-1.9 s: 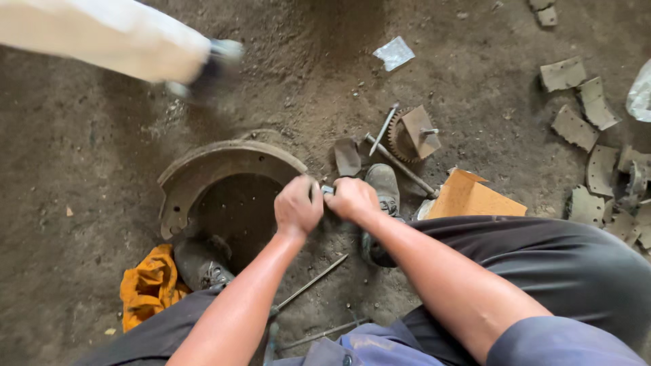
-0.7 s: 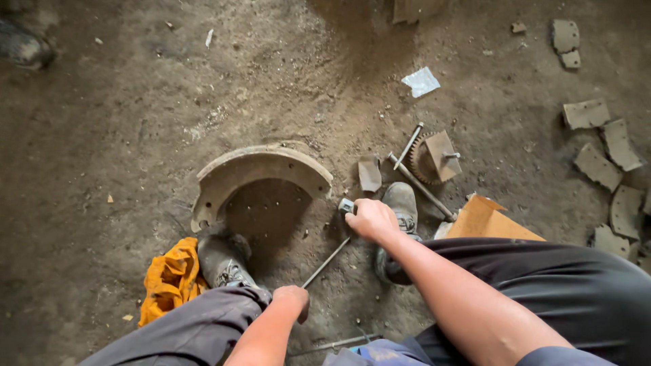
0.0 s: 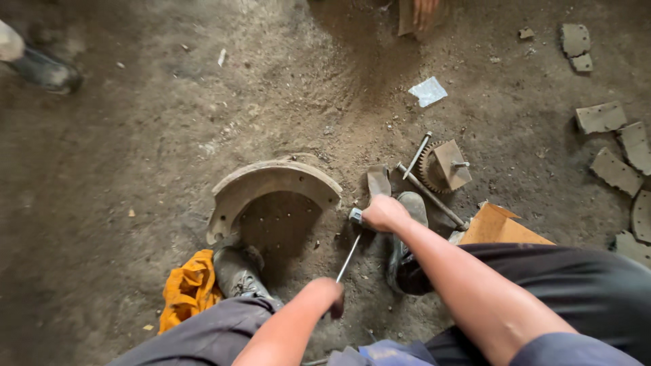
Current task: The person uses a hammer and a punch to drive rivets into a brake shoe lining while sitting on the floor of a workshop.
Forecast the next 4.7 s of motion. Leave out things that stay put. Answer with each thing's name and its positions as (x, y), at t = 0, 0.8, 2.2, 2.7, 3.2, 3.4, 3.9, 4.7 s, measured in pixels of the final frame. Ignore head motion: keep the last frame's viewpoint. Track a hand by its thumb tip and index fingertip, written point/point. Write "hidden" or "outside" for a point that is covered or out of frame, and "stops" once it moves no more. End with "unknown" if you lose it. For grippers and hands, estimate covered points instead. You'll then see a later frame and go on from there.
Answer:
hammer with orange wooden handle: (360, 217) (438, 94) (384, 187) (389, 173) (390, 176) (391, 176) (385, 187) (378, 194)
long metal punch with green handle: (343, 269) (321, 186) (318, 167) (315, 169) (314, 170) (313, 168) (314, 162) (304, 154)
left hand: (333, 309)/(335, 304) (331, 144)/(314, 144) (323, 150)/(327, 145) (313, 157)/(322, 155) (311, 156)/(322, 153) (312, 156)/(322, 153) (315, 148)/(324, 146) (316, 138)/(323, 137)
right hand: (365, 214)/(376, 215) (435, 158)/(430, 119) (370, 216)/(374, 213) (371, 179)/(372, 179) (371, 184)/(376, 183) (374, 184)/(376, 183) (367, 198)/(371, 197) (362, 201)/(366, 203)

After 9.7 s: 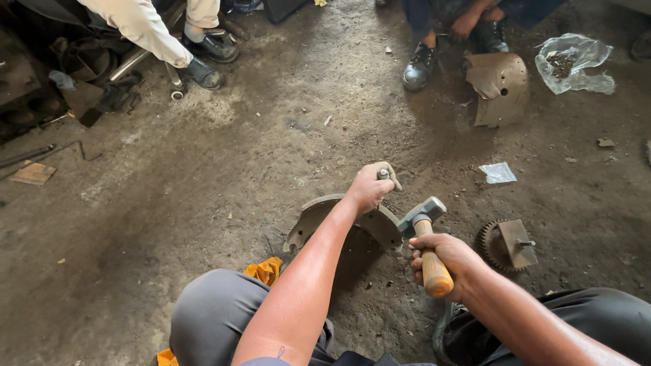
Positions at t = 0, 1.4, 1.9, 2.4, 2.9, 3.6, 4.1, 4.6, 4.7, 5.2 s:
hammer with orange wooden handle: (425, 236) (425, 237) (425, 238) (426, 240) (428, 240) (435, 231) (439, 215) (439, 213) (440, 213) (446, 215)
left hand: (390, 185)/(395, 187) (390, 187)/(396, 188) (389, 186)/(394, 187) (388, 187)/(394, 188) (388, 188)/(394, 189) (389, 188)/(395, 189) (394, 191)/(404, 188) (396, 190)/(406, 186) (398, 190)/(407, 187) (404, 179)/(400, 174)
right hand: (414, 240)/(418, 244) (414, 242)/(418, 247) (412, 242)/(417, 249) (413, 245)/(416, 251) (413, 246)/(417, 251) (420, 235)/(423, 240) (421, 232)/(425, 232) (420, 235)/(425, 232) (420, 234)/(424, 233) (426, 235)/(431, 236)

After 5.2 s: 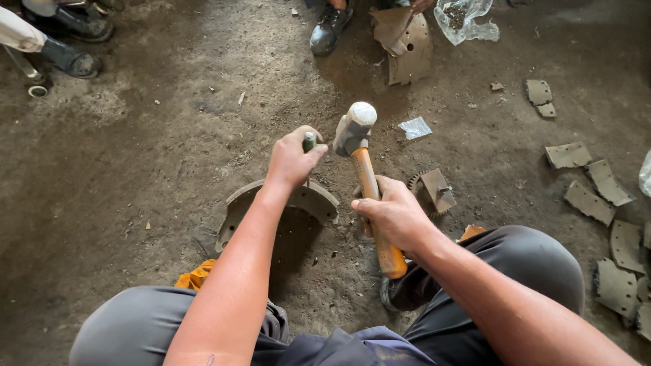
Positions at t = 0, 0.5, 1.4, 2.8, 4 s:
long metal punch with green handle: (308, 148) (303, 153) (339, 177) (304, 165) (299, 159)
left hand: (324, 147)/(319, 143) (316, 141)/(309, 148) (349, 176)/(341, 176) (315, 158)/(310, 165) (310, 156)/(305, 164)

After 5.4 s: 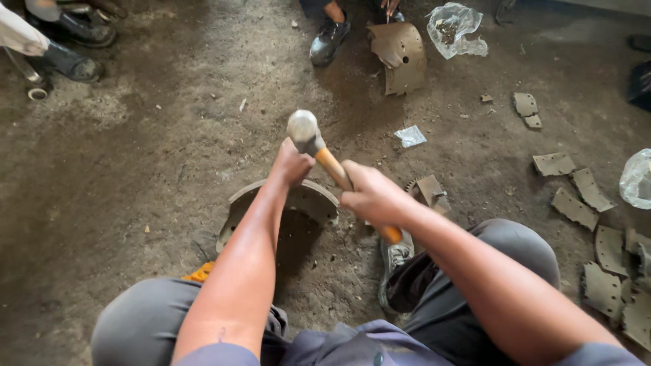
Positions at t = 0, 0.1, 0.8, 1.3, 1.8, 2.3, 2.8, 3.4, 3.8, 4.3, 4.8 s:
hammer with orange wooden handle: (335, 169) (333, 178) (340, 168) (335, 188) (328, 196) stops
right hand: (337, 197)/(339, 188) (342, 210)/(346, 199) (342, 194)/(344, 184) (336, 213)/(339, 206) (329, 219)/(335, 211) stops

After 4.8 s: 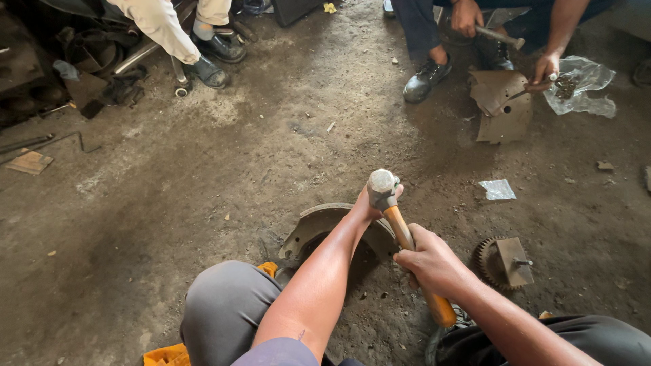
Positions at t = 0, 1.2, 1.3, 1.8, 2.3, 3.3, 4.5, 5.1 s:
hammer with orange wooden handle: (403, 234) (403, 235) (403, 235) (402, 235) (456, 176) (422, 206) (413, 200) (416, 195)
right hand: (395, 255)/(406, 251) (396, 256)/(404, 251) (396, 256)/(406, 251) (396, 256)/(404, 251) (439, 215)/(439, 196) (421, 227)/(419, 217) (412, 215)/(418, 207) (412, 221)/(416, 210)

